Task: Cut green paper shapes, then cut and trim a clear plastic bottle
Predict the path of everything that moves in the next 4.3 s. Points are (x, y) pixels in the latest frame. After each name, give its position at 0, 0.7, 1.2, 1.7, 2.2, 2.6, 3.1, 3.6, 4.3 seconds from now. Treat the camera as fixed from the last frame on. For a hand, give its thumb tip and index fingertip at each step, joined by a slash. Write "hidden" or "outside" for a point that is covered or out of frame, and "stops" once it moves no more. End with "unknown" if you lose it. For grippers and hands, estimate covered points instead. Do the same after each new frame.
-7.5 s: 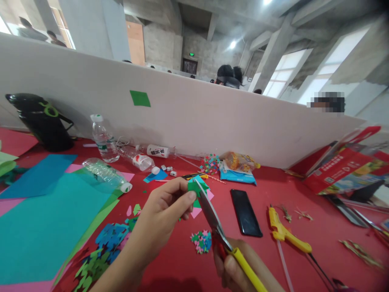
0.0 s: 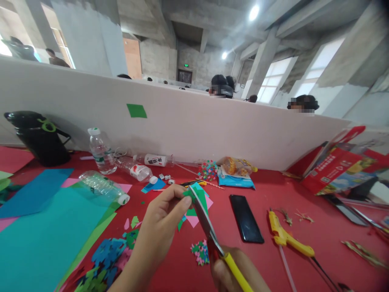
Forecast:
yellow and red handled scissors: (216, 242) (233, 220) (246, 228) (246, 224) (248, 212) (245, 203) (253, 201) (259, 205) (231, 216)
larger green paper piece: (190, 195) (205, 216) (177, 221) stops
tiny green paper cutout: hidden hidden (228, 248) (230, 241) (231, 233) (224, 220) (231, 217) (234, 214) (203, 190)
left hand: (189, 196)/(186, 202) (213, 246)/(208, 255) (157, 259)/(169, 251) (183, 244)/(183, 240) (233, 237)/(226, 243) (225, 226)/(221, 232) (234, 217)/(229, 228) (235, 214)/(231, 225) (203, 191)/(203, 200)
right hand: (215, 258)/(216, 280) (215, 243)/(218, 252) (233, 251)/(237, 256) (233, 240)/(237, 248) (234, 229)/(236, 237) (229, 217)/(231, 226) (235, 214)/(237, 225) (236, 212)/(237, 222) (233, 245)/(229, 241)

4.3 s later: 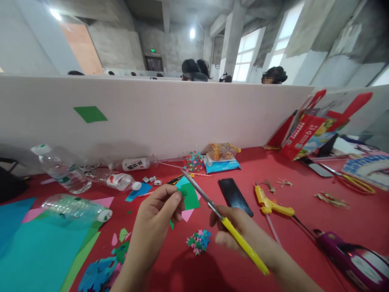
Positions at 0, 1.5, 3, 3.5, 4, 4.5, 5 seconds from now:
yellow and red handled scissors: (214, 209) hidden (214, 226) (213, 227) (212, 225) (214, 224) (215, 221)

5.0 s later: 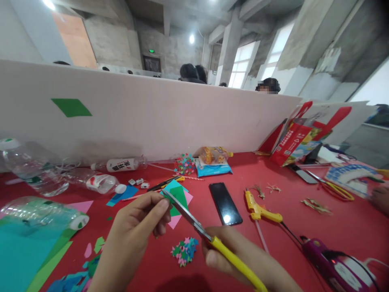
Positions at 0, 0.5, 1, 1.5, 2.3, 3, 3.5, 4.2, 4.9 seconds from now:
yellow and red handled scissors: (202, 230) (205, 230) (204, 233) (204, 231) (206, 218) (200, 226) (198, 222) (202, 229) (202, 229)
left hand: (168, 200)/(167, 214) (171, 203)/(170, 219) (168, 204)/(167, 214) (168, 203)/(166, 215) (167, 201)/(168, 202) (164, 197)/(162, 211) (167, 196)/(167, 209) (167, 202)/(162, 217) (168, 200)/(165, 215)
right hand: (205, 259)/(216, 260) (208, 262)/(218, 258) (208, 256)/(218, 260) (204, 254)/(217, 260) (222, 241)/(224, 236) (212, 278)/(206, 253) (217, 273)/(201, 249) (207, 257)/(217, 260) (207, 248)/(218, 258)

